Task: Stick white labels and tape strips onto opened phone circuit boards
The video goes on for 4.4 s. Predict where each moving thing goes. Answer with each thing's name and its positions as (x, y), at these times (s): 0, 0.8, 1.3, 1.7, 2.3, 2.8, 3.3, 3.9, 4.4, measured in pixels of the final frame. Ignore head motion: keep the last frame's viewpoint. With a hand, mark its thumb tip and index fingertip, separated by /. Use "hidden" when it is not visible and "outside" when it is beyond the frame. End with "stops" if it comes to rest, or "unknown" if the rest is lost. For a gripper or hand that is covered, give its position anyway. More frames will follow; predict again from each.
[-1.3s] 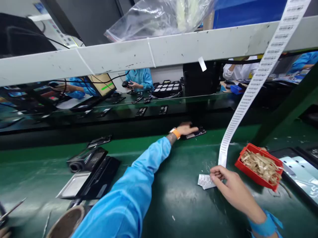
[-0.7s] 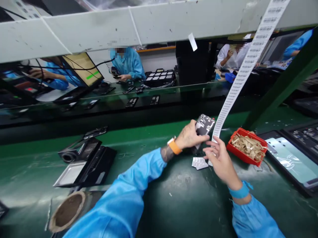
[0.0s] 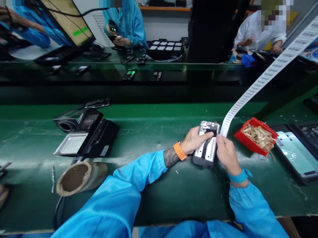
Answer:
opened black phone with exposed circuit board: (206, 144) (205, 146) (204, 145) (201, 137) (207, 148) (205, 139) (215, 126) (210, 141) (213, 147)
long white barcode label strip: (263, 79) (263, 79) (263, 79) (263, 79) (263, 79) (263, 79) (263, 79) (276, 60) (267, 62)
tan tape backing strip: hidden hidden hidden hidden (203, 155) (224, 158) (256, 132) hidden hidden
left hand: (215, 134)/(212, 131) (214, 132)/(211, 135) (210, 134)/(211, 135) (203, 122)/(204, 126) (207, 122)/(217, 137) (206, 114)/(215, 129) (226, 105)/(233, 122) (212, 114)/(231, 128) (210, 114)/(233, 129)
right hand: (215, 136)/(212, 143) (216, 139)/(219, 137) (210, 142)/(209, 144) (212, 148)/(212, 150) (205, 144)/(203, 147) (213, 149)/(213, 155) (258, 128)/(257, 132) (238, 136)/(238, 127) (239, 138)/(240, 139)

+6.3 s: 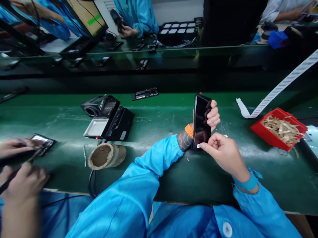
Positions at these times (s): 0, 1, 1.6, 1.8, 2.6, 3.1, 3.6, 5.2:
opened black phone with exposed circuit board: (202, 122) (219, 124) (225, 124) (228, 122) (213, 138) (231, 139) (217, 139) (204, 143)
left hand: (204, 104)/(213, 105) (217, 131)/(224, 134) (220, 137)/(225, 135) (221, 138)/(226, 136) (215, 113)/(232, 124) (214, 118)/(231, 115) (213, 110)/(228, 116) (210, 106)/(211, 109)
right hand: (200, 144)/(211, 150) (224, 133)/(226, 135) (224, 134)/(226, 135) (226, 134)/(226, 135) (230, 133)/(230, 134) (234, 126)/(232, 132) (236, 130)/(237, 137) (219, 138)/(228, 135)

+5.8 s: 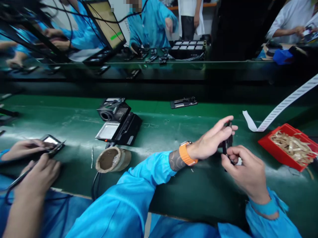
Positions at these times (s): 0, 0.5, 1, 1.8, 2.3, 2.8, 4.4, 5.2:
opened black phone with exposed circuit board: hidden (196, 76) (184, 68) (175, 70) stops
opened black phone with exposed circuit board: (183, 102) (183, 102) (183, 102) (260, 133) (248, 138) (246, 132) (233, 135) (252, 138)
tan tape backing strip: hidden hidden hidden hidden hidden hidden (221, 142) (224, 151)
left hand: (232, 128)/(234, 120) (196, 82)/(194, 81) (188, 78)/(185, 75) (242, 150)/(238, 124) (242, 134)/(237, 132) (240, 132)/(238, 129) (221, 114)/(236, 131) (230, 120)/(242, 141)
right hand: (223, 153)/(225, 156) (261, 143)/(259, 144) (241, 147)/(240, 147) (235, 138)/(240, 131) unknown

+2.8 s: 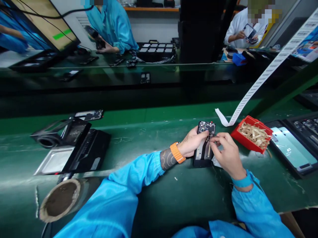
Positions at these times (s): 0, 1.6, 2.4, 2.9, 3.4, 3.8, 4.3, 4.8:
opened black phone with exposed circuit board: (204, 144) (202, 142) (204, 148) (205, 149) (200, 135) (216, 129) (203, 135) (202, 143)
long white barcode label strip: (271, 68) (271, 68) (271, 68) (271, 68) (271, 68) (271, 68) (271, 68) (272, 54)
tan tape backing strip: hidden (199, 144) (202, 154) (203, 155) (256, 135) (260, 129) hidden hidden
left hand: (213, 132)/(211, 129) (195, 116)/(210, 131) (203, 122)/(216, 140) (205, 123)/(214, 142) (209, 111)/(217, 125) (234, 113)/(234, 126) (210, 109)/(228, 127) (206, 115)/(230, 132)
right hand: (213, 142)/(210, 141) (217, 144)/(217, 147) (207, 144)/(203, 147) (207, 145)/(204, 146) (252, 132)/(250, 134) (262, 124)/(263, 129) (270, 124)/(272, 128) (232, 135)/(229, 131)

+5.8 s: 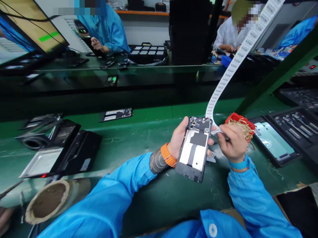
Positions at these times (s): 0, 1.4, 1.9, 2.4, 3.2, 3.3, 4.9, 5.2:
opened black phone with exposed circuit board: (195, 149) (194, 134) (191, 131) (196, 134) (190, 131) (187, 129) (194, 130) (147, 83)
long white barcode label strip: (236, 63) (219, 92) stops
small white label: hidden (190, 146) (192, 146) (194, 145) (199, 142) (194, 148) hidden hidden
left hand: (188, 116)/(217, 128) (186, 112)/(188, 120) (177, 108)/(191, 114) (179, 110)/(187, 117) (180, 116)/(184, 119) (180, 117)/(184, 120) (175, 116)/(177, 118) (158, 79)/(156, 79)
right hand: (219, 133)/(218, 131) (192, 144)/(195, 145) (193, 144)/(196, 145) (196, 144)/(200, 146) (199, 141)/(203, 143) (194, 146)/(198, 148) (204, 129)/(202, 131) (196, 139)/(193, 139)

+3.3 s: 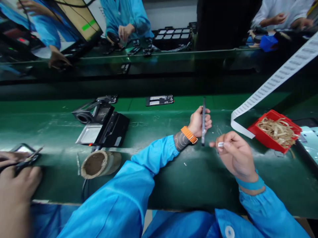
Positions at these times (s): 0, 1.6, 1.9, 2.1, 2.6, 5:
opened black phone with exposed circuit board: (204, 122) (212, 123) (170, 70) (167, 69) (157, 67) (157, 67)
left hand: (204, 109)/(209, 112) (199, 107)/(200, 110) (184, 65)/(181, 66) unknown
right hand: (222, 141)/(225, 144) (232, 125)/(228, 126) (222, 134)/(217, 134) (217, 145)/(212, 139) (277, 140)/(278, 136) unknown

